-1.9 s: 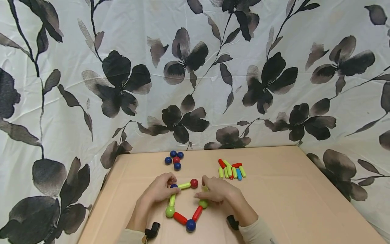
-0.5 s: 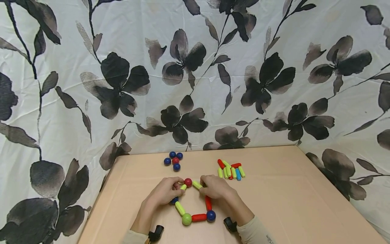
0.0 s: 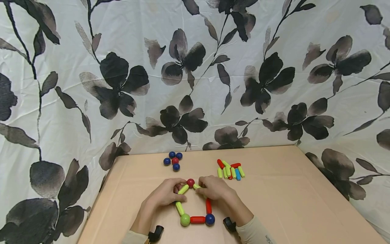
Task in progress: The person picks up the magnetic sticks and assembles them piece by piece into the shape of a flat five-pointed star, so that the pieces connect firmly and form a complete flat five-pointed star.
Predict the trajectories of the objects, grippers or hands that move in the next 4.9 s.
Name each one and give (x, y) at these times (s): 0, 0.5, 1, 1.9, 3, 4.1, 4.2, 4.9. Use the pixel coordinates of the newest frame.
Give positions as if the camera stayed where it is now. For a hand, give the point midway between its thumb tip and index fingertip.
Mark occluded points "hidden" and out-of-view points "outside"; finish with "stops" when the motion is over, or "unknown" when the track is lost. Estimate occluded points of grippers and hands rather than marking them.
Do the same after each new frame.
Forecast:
lime green magnetic stick: (229, 171) (229, 171) (229, 171) (229, 171) (229, 171) (228, 169) (228, 169) (211, 176)
right hand: (196, 191) (192, 188) (193, 182) (191, 187) (178, 219) (222, 169) (222, 170) (208, 174)

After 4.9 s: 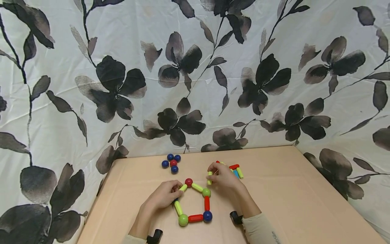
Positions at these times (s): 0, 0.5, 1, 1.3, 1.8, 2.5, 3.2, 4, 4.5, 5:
lime green magnetic stick: (240, 173) (240, 173) (240, 173) (240, 173) (240, 173) (240, 172) (230, 157) (198, 172) (196, 176) (196, 178)
right hand: (206, 176) (203, 182) (207, 173) (219, 164) (234, 162) (240, 174) (228, 155) (196, 170) (196, 174) (197, 176)

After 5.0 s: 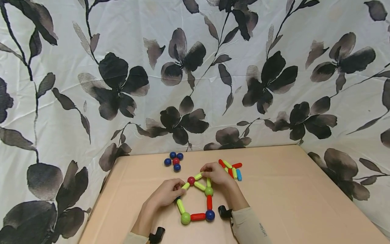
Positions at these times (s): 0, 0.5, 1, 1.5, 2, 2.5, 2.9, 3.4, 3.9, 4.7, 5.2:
dark blue magnetic ball: (177, 167) (177, 167) (177, 167) (177, 167) (177, 167) (186, 173) (180, 180) (181, 179) (182, 178) (188, 169) (206, 164)
right hand: (200, 175) (206, 173) (205, 174) (184, 165) (174, 169) (182, 170) (180, 178) (180, 178) (178, 178) (183, 170) (202, 164)

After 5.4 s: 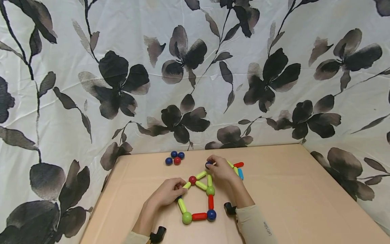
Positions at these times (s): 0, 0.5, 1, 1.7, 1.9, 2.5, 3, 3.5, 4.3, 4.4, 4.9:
lime green magnetic stick: (210, 180) (210, 180) (210, 180) (202, 182) (202, 182) (186, 177) (179, 186) (179, 187) hidden hidden hidden
lime green magnetic stick: (201, 175) (201, 175) (201, 175) (193, 181) (194, 180) (185, 190) (178, 199) (177, 200) hidden hidden hidden
dark blue magnetic ball: (209, 165) (209, 169) (209, 170) (198, 174) (198, 174) (178, 172) hidden hidden hidden hidden hidden
red magnetic stick: (239, 165) (239, 165) (239, 165) (239, 165) (239, 165) (239, 165) (239, 165) (239, 165) (239, 164) (239, 165) (235, 152)
right hand: (206, 164) (205, 169) (206, 170) (200, 180) (206, 186) (205, 193) (203, 183) (219, 159) (238, 166) (239, 166) (232, 151)

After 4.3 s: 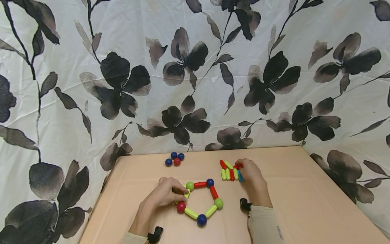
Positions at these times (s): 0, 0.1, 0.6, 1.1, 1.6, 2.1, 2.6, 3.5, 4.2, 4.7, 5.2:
red magnetic stick: (239, 166) (239, 167) (235, 154) (204, 160) (194, 175) stops
light blue magnetic stick: (241, 176) (241, 176) (241, 176) (241, 176) (241, 176) (241, 176) (241, 176) (241, 176) (244, 177) (219, 160) (209, 167)
right hand: (238, 168) (239, 168) (232, 153) (203, 159) (193, 173) (192, 175) (193, 174) (230, 165) (241, 173) (216, 156) (205, 163)

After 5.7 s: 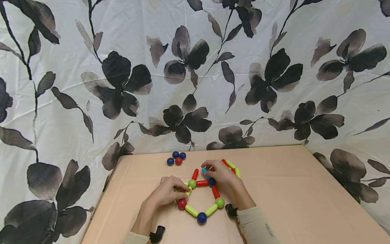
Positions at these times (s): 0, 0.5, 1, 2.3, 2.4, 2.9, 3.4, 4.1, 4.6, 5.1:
dark blue magnetic ball: (183, 156) (183, 156) (183, 156) (183, 156) (183, 156) (183, 156) (185, 159) (198, 164) stops
right hand: (202, 172) (200, 173) (196, 174) (197, 167) (193, 166) (182, 158) (183, 162) (194, 165) (197, 168) (197, 168)

